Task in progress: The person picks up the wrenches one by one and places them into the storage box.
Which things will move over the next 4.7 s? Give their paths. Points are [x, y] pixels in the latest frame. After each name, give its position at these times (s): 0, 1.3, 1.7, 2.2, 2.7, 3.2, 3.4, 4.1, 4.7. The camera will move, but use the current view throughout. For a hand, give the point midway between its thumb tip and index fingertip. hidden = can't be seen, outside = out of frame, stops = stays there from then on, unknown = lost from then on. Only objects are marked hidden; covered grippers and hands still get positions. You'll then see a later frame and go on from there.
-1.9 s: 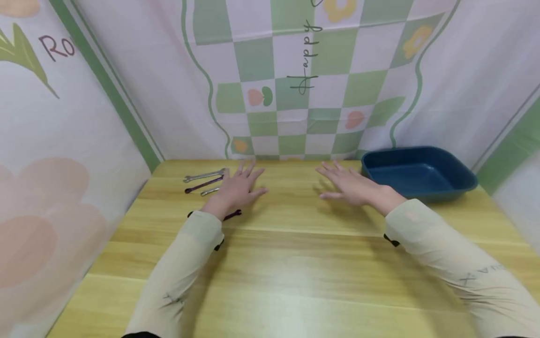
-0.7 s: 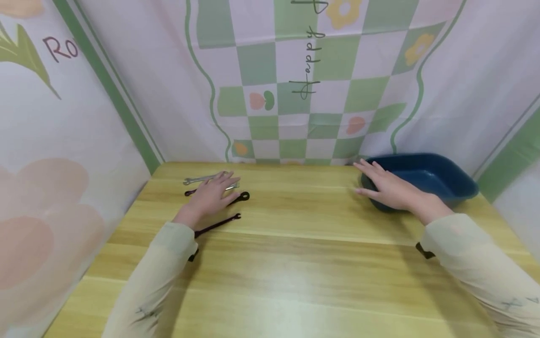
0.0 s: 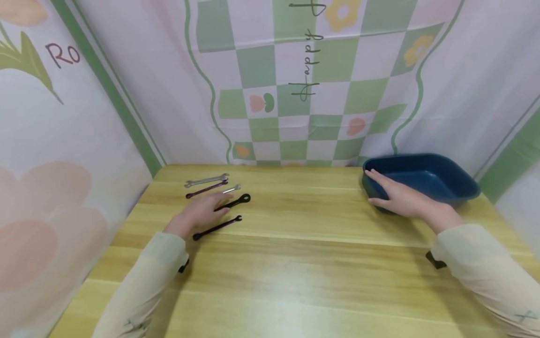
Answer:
dark blue storage box: [421, 180] [411, 182] [404, 183] [399, 184] [398, 184] [389, 186] [383, 185] [363, 187] [362, 187]
left hand: [243, 202] [236, 208] stops
right hand: [376, 185] [372, 191] [363, 191] [357, 191] [370, 202] [359, 202] [353, 202] [334, 205] [341, 208]

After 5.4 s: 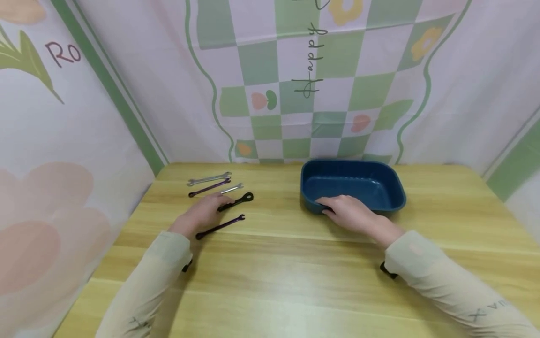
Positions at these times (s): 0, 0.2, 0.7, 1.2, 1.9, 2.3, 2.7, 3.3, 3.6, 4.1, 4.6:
dark blue storage box: [353, 187] [349, 187] [337, 189] [327, 190] [320, 192] stops
right hand: [331, 208] [327, 208] [316, 211] [306, 213] [300, 214] [299, 215] [299, 216] [319, 207] [330, 207] [355, 194] [372, 191]

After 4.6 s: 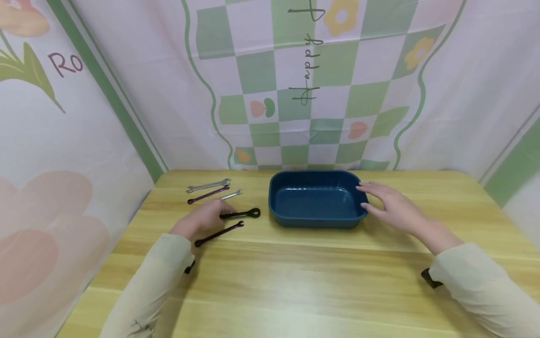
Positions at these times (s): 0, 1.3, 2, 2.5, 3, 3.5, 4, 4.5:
large black wrench: [229, 215] [247, 189] [274, 186] [300, 186] [315, 191] [317, 201] [313, 206] [312, 209]
left hand: [238, 218] [257, 191] [285, 187] [308, 189] [325, 193] [328, 203] [325, 207] [324, 209]

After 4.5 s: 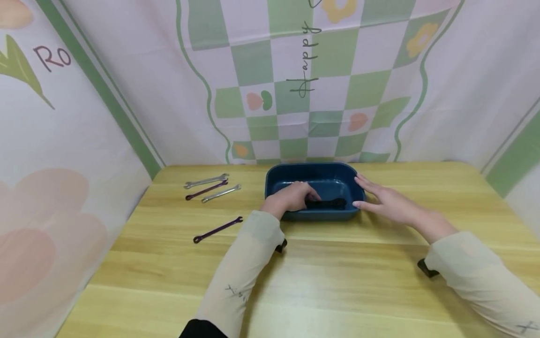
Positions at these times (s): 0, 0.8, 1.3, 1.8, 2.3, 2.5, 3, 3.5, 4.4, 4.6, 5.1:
left hand: [324, 203] [323, 204] [321, 203] [322, 191] [321, 188] [318, 186] [307, 185] [293, 190] [257, 214] [251, 217] [239, 223]

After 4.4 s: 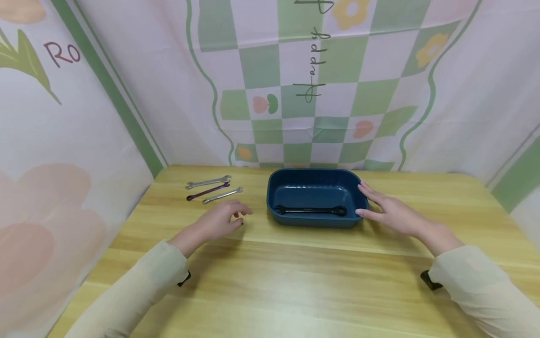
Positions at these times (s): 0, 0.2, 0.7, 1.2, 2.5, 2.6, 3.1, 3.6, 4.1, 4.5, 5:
long purple wrench: [212, 235] [212, 235] [212, 235] [221, 232] [219, 232] [219, 232] [219, 232] [219, 233] [218, 220] [222, 211] [230, 203]
left hand: [259, 217] [252, 220] [240, 226] [240, 227] [236, 230] [236, 230] [238, 231] [237, 231] [236, 218] [239, 208] [251, 201]

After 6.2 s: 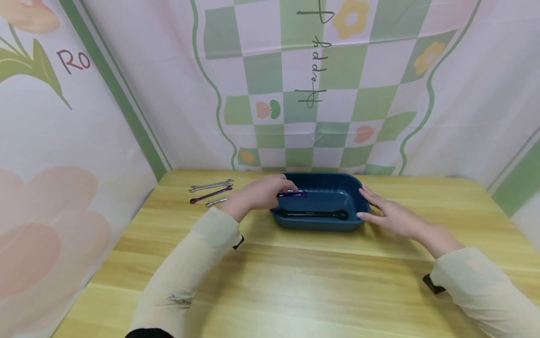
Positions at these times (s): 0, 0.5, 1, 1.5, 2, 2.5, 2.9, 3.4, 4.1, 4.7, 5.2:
long purple wrench: [282, 194] [298, 194] [308, 194] [313, 194] [314, 198] [316, 205] [316, 208] stops
left hand: [297, 195] [313, 195] [322, 194] [328, 196] [329, 199] [332, 205] [332, 207] [333, 207] [332, 207] [337, 203] [340, 188]

